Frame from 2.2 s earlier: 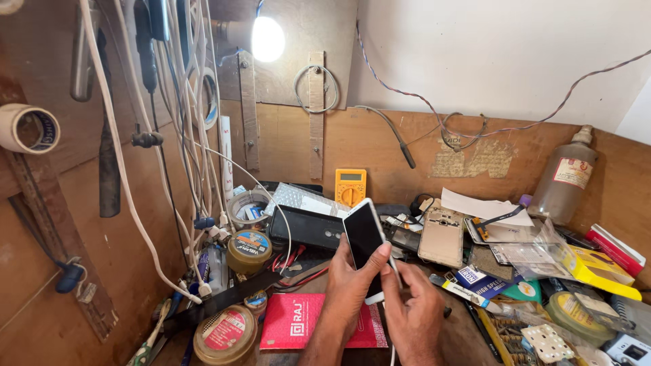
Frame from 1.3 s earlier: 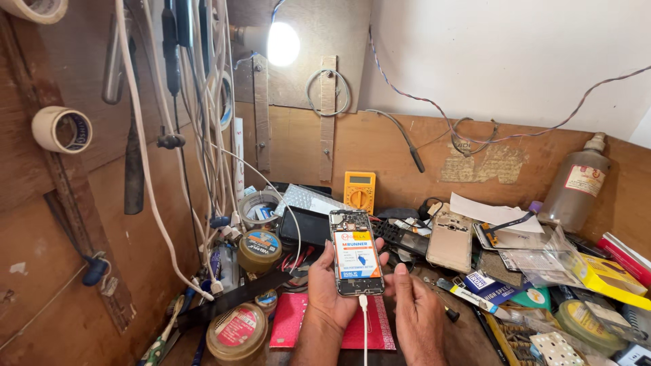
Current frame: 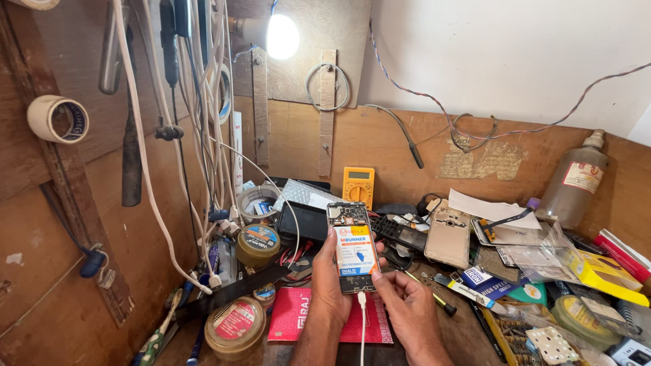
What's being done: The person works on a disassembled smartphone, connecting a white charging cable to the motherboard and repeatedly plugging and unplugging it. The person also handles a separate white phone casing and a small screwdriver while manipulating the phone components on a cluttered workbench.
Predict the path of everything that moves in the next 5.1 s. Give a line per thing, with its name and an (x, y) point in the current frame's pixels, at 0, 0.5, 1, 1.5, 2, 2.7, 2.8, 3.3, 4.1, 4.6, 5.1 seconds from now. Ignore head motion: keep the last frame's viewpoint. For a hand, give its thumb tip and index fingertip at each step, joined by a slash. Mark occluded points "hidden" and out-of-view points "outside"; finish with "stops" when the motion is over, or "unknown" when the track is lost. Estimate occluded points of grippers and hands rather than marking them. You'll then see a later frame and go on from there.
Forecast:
opened smartphone with exposed battery: (353, 247) (353, 249) (345, 249) (351, 249) (359, 242) (373, 232) (372, 233) (352, 227) (299, 231) (316, 251) (355, 279)
white charging cable: (363, 325) (363, 325) (363, 325) (376, 324) (380, 321) (390, 314) (391, 312) (379, 311) (334, 335) (302, 353) hidden
red RAJ booklet: (325, 316) (325, 316) (325, 316) (325, 316) (325, 316) (325, 316) (325, 316) (325, 316) (325, 316) (335, 318) (376, 317)
left hand: (329, 228)/(367, 230) (331, 229)/(365, 231) (316, 232)/(356, 227) (367, 249)/(362, 230) (376, 241)/(368, 219) (390, 237)/(383, 220) (385, 233)/(377, 215) (369, 232)/(365, 210) (312, 228)/(321, 213) (319, 244)/(333, 239) (361, 275)/(365, 267)
right hand: (377, 274)/(372, 286) (379, 274)/(370, 284) (378, 284)/(379, 315) (372, 289)/(368, 311) (378, 285)/(377, 309) (388, 280)/(384, 301) (390, 279)/(386, 300) (389, 282)/(382, 294) (326, 240)/(309, 241) (342, 338)/(347, 284) (398, 310)/(391, 288)

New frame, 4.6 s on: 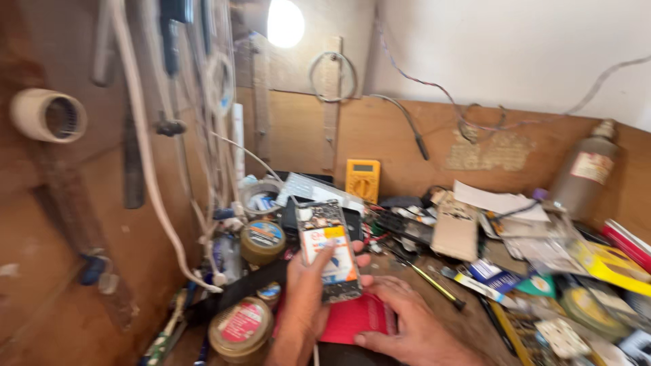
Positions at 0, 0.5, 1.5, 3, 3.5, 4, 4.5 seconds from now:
opened smartphone with exposed battery: (328, 250) (368, 278) (378, 294) (387, 277) stops
red RAJ booklet: (351, 319) (394, 317) (420, 294) stops
left hand: (331, 243)/(344, 237) (374, 274)/(377, 265) (380, 278)/(371, 257) (397, 300)/(369, 260) stops
right hand: (357, 339)/(360, 283) (412, 309)/(404, 286) (435, 308)/(432, 280) (416, 262)/(413, 267) (411, 270)/(406, 276) (412, 273)/(407, 279) (412, 275)/(408, 282)

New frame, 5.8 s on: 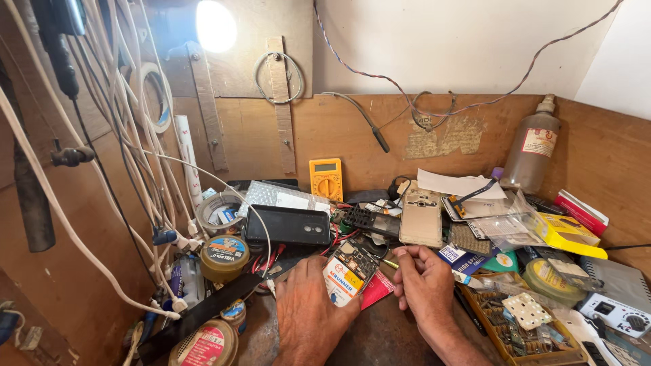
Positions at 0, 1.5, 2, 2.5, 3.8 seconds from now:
left hand: (356, 299)/(323, 255) (354, 299)/(321, 256) (354, 301)/(320, 257) (352, 299)/(320, 258) (364, 310)/(332, 262)
right hand: (398, 253)/(393, 254) (388, 257)/(382, 258) (385, 258)/(380, 257) (385, 257)/(380, 257) (392, 255)/(388, 256)

